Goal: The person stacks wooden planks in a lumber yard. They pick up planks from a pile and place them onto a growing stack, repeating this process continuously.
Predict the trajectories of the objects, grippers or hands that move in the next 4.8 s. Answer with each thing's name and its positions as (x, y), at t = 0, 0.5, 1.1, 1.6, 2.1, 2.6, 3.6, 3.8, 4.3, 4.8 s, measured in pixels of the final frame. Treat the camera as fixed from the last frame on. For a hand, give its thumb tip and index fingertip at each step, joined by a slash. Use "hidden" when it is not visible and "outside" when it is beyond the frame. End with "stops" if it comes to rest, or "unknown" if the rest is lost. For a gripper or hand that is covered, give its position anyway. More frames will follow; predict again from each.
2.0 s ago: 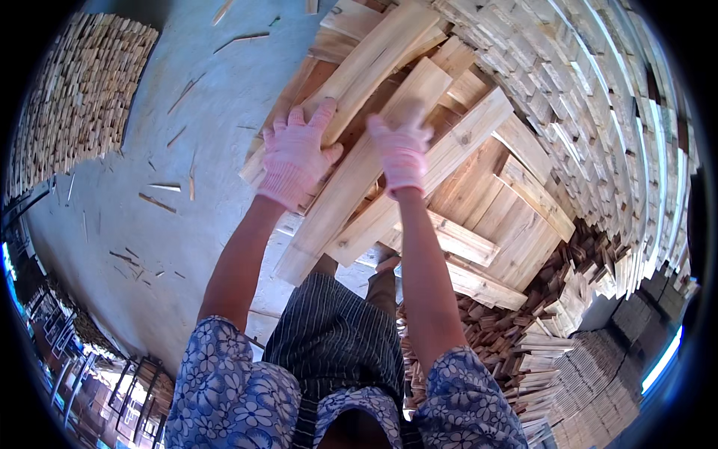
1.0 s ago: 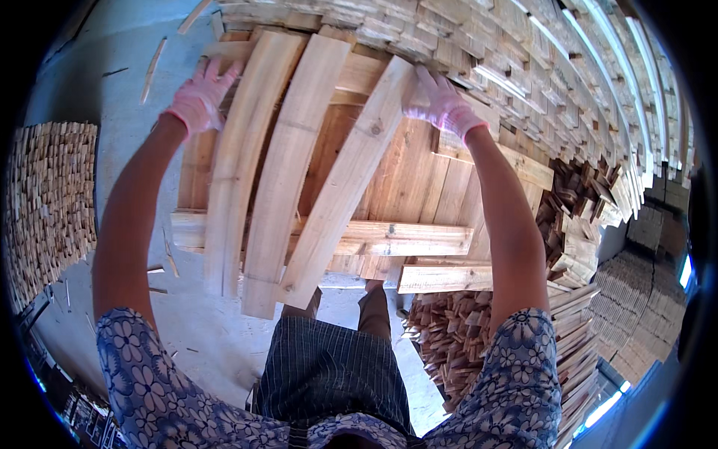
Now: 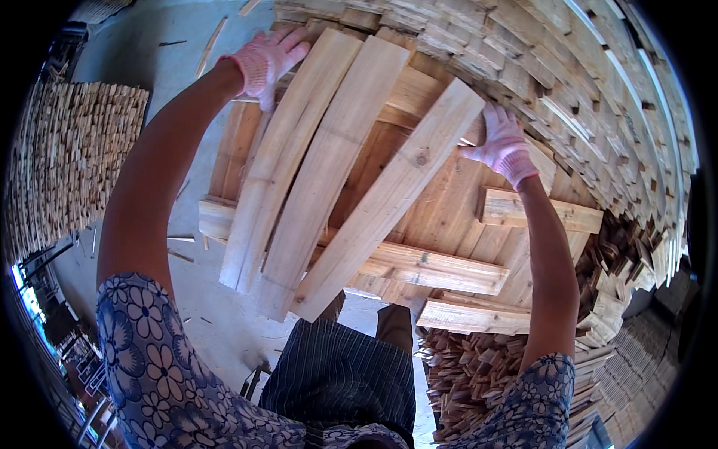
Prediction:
pale plank with dark knot: (393, 193) (393, 193) (393, 193) (393, 193) (393, 193) (393, 193) (393, 193) (397, 187) (390, 174) (408, 196)
left hand: (259, 108)/(302, 43) (270, 100)/(300, 56) (271, 73)/(310, 28) (263, 59)/(292, 19) (392, 364)/(392, 356) (471, 329)/(471, 320) (409, 337)/(410, 312) (372, 252)/(367, 214) (381, 215)/(353, 164) (383, 212)/(365, 170)
right hand: (463, 151)/(486, 101) (469, 150)/(487, 98) (465, 144)/(487, 97) (450, 138)/(475, 92) (455, 140)/(473, 95) (452, 141)/(472, 87) (511, 227)/(516, 186) (542, 221)/(554, 182) (532, 224)/(543, 183) (453, 230)/(470, 187)

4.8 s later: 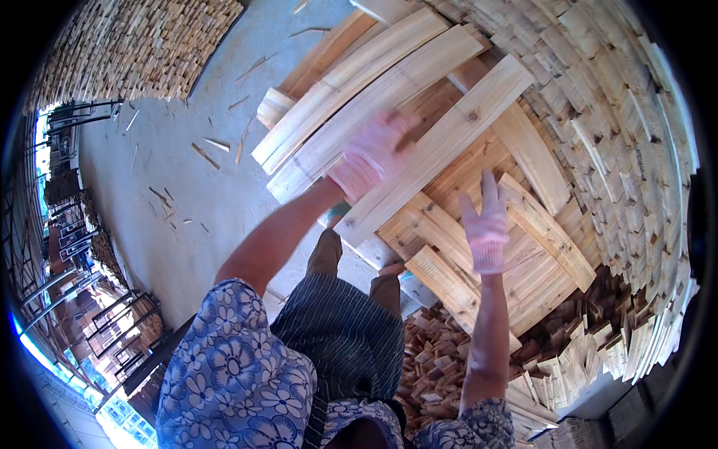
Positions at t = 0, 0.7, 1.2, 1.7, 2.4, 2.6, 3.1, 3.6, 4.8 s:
pair of pale wooden planks: (342, 84) (314, 71) (334, 59) (340, 56) (324, 58) (329, 47) (329, 47) (329, 47) hidden
wide pale wooden plank: (370, 109) (370, 109) (373, 103) (344, 88) (328, 65) (338, 49) (338, 49) (338, 49) hidden
pale plank with dark knot: (438, 148) (421, 157) (403, 137) (403, 137) (403, 137) (417, 157) (358, 77) (363, 85) (500, 416)
left hand: (413, 151)/(412, 114) (338, 56)/(326, 45) (342, 74)/(331, 38) (339, 49)/(330, 40) (338, 58)/(329, 32) (296, 154)/(313, 117) (279, 154)/(308, 137) (333, 71)/(312, 46) outside
right hand: (463, 197)/(490, 169) (405, 126)/(455, 111) (396, 86)/(453, 85) (377, 70)/(426, 67) (378, 50)/(419, 48) (447, 151)/(500, 151) (393, 79)/(440, 81) (393, 95)/(440, 92) outside

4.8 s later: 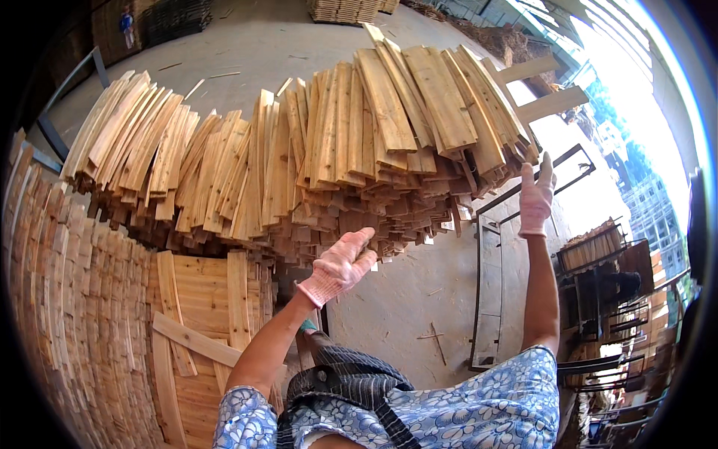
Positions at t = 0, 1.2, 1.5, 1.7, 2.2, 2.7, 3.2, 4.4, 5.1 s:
bundle of wooden planks: (482, 112) (479, 106) (480, 111) (483, 120) (465, 174) (465, 181) (436, 236) (216, 309) (212, 317)
left hand: (371, 257)/(365, 233) (448, 165)/(470, 155) (461, 168)/(481, 158) (466, 167)/(485, 155) (427, 233)/(446, 216) (428, 169)/(438, 183) (399, 234)/(410, 238) (206, 333)/(208, 325) (228, 407)/(215, 419)
right hand: (525, 164)/(545, 152) (480, 148)/(500, 137) (518, 132)/(506, 133) (522, 132)/(504, 140) (514, 186)/(499, 184) (511, 166)/(492, 167) (497, 230)/(473, 226) (198, 275)/(202, 271) (224, 341)/(199, 318)

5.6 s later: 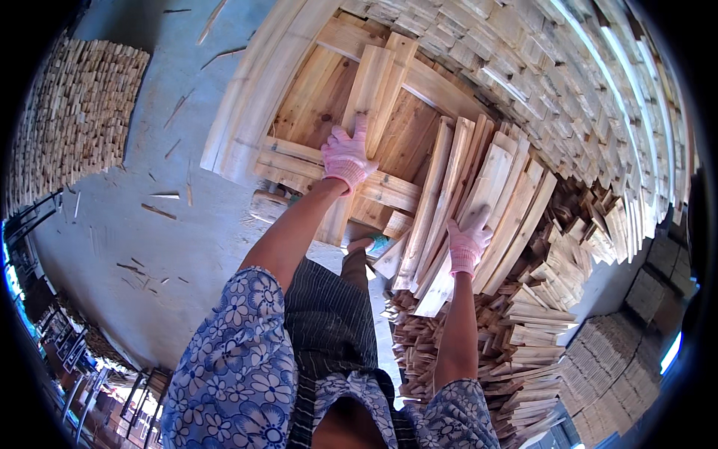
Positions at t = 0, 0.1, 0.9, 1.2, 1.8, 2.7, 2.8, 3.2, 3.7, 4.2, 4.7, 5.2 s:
pale plank with dark knot: (389, 260) (389, 260) (389, 260) (389, 260) (389, 260) (389, 260) (389, 260) (399, 236) (345, 227) hidden hidden hidden
golden wooden planks: (365, 129) (362, 129) (306, 105) (306, 105) (306, 105) (306, 105) (306, 105) (306, 105) hidden hidden hidden hidden
whitish knotted plank: (471, 219) (468, 219) (377, 137) (317, 131) (324, 120) stops
streaked wooden planks: hidden hidden hidden (432, 183) (438, 196) (365, 120) (365, 120) (357, 131) stops
tan knotted plank: hidden hidden hidden hidden hidden (438, 192) (438, 192) (435, 191) (368, 170) (291, 127) (318, 137) (277, 113)
light brown wooden plank: hidden hidden hidden hidden hidden (513, 239) (503, 235) (501, 234) (497, 245) (402, 148) (385, 139) (385, 139)
beige wooden plank: hidden hidden hidden hidden hidden hidden hidden hidden hidden hidden (484, 205) (495, 226)
left hand: (372, 162)/(354, 116) (373, 163)/(358, 118) (277, 97)/(282, 73) (241, 94)/(230, 82) (445, 200)/(424, 185) (359, 145)/(359, 106) (366, 146)/(364, 108) (451, 187)/(433, 168) (382, 167)/(358, 146) (303, 141)/(282, 97) (316, 165)/(312, 120) (472, 220)/(466, 176)
right hand: (449, 223)/(488, 207) (448, 224)/(487, 205) (371, 115)/(411, 107) (315, 108)/(351, 94) (455, 221)/(495, 221) (479, 254)/(510, 247) (473, 248)/(504, 240) (472, 244)/(504, 233) (475, 251)/(504, 236) (379, 148)/(414, 140) (458, 209)/(495, 204) (478, 230)/(490, 231)

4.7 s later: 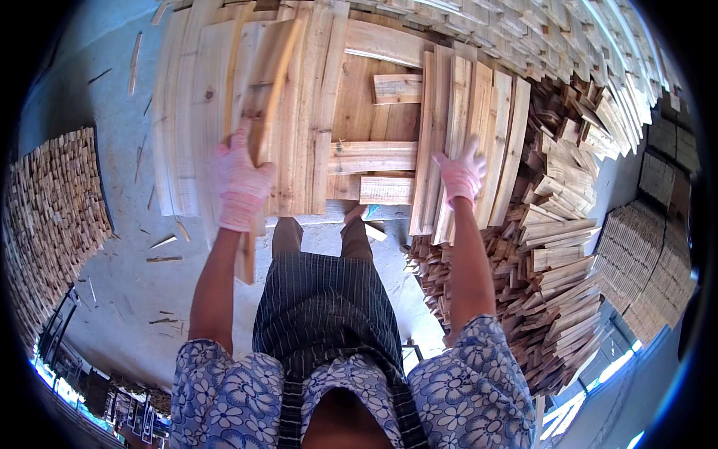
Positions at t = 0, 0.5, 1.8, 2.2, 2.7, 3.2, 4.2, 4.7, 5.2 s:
tan knotted plank: (258, 135) (209, 130) (209, 130) (209, 130) (209, 130) (209, 130) (227, 129) (213, 130) (222, 238)
orange-toned wooden plank: (432, 140) (433, 134) (350, 103) (350, 103) (350, 103) (350, 103) hidden hidden hidden
beige wooden plank: (458, 140) (480, 156) (383, 110) (381, 105) (391, 92) stops
cream wooden plank: hidden hidden hidden (506, 134) (519, 144) (512, 153) (342, 129) (334, 107) (247, 26)
left hand: (264, 164)/(242, 122) (454, 156)/(432, 112) (154, 138)/(151, 143) (161, 140)/(150, 140) (407, 155)/(404, 126) (430, 130)/(414, 93) (246, 133)/(212, 104) (234, 124)/(198, 96) (226, 245)/(229, 227)
right hand: (434, 150)/(473, 133) (465, 165)/(480, 161) (387, 109)/(405, 111) (383, 108)/(400, 123) (489, 147)/(505, 142) (496, 153)/(518, 146) (353, 141)/(369, 115) (322, 121)/(346, 86) (260, 50)/(242, 15)

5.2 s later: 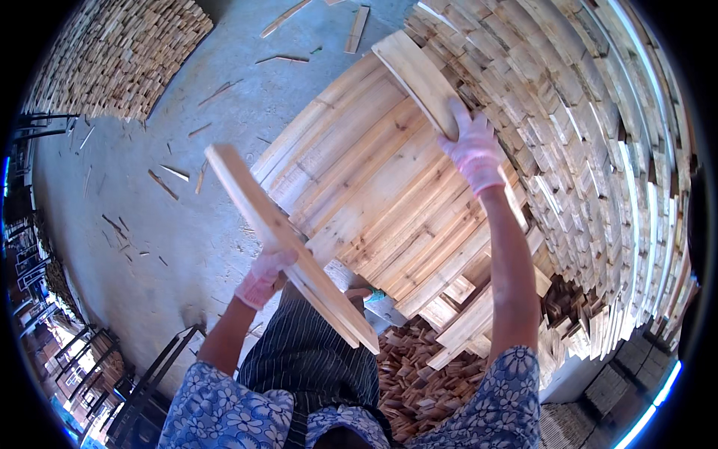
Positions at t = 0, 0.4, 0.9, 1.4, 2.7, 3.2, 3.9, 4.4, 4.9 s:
tan knotted plank: (289, 245) (313, 253) (301, 260) (290, 230) (385, 248) (387, 250) (387, 250) (387, 250) hidden
cream wooden plank: (454, 118) (442, 99) (440, 98) (468, 129) (468, 129) (468, 129) (468, 129) (468, 129) hidden
yellowish wooden planks: (506, 315) (506, 315) (506, 315) (506, 315) (480, 317) (472, 258) (483, 267) (483, 267) hidden
left hand: (291, 255)/(296, 239) (311, 250)/(311, 243) (295, 244)/(300, 241) (312, 244)/(320, 227) (421, 249)/(433, 232) (414, 241)/(429, 230) (410, 208)/(420, 191) (459, 358)/(474, 345) outside
right hand: (440, 139)/(452, 102) (438, 114)/(443, 83) (438, 115)/(441, 84) (347, 315)/(349, 259) (495, 305)/(498, 309) (478, 244)/(478, 253) (450, 301)/(458, 299) outside outside

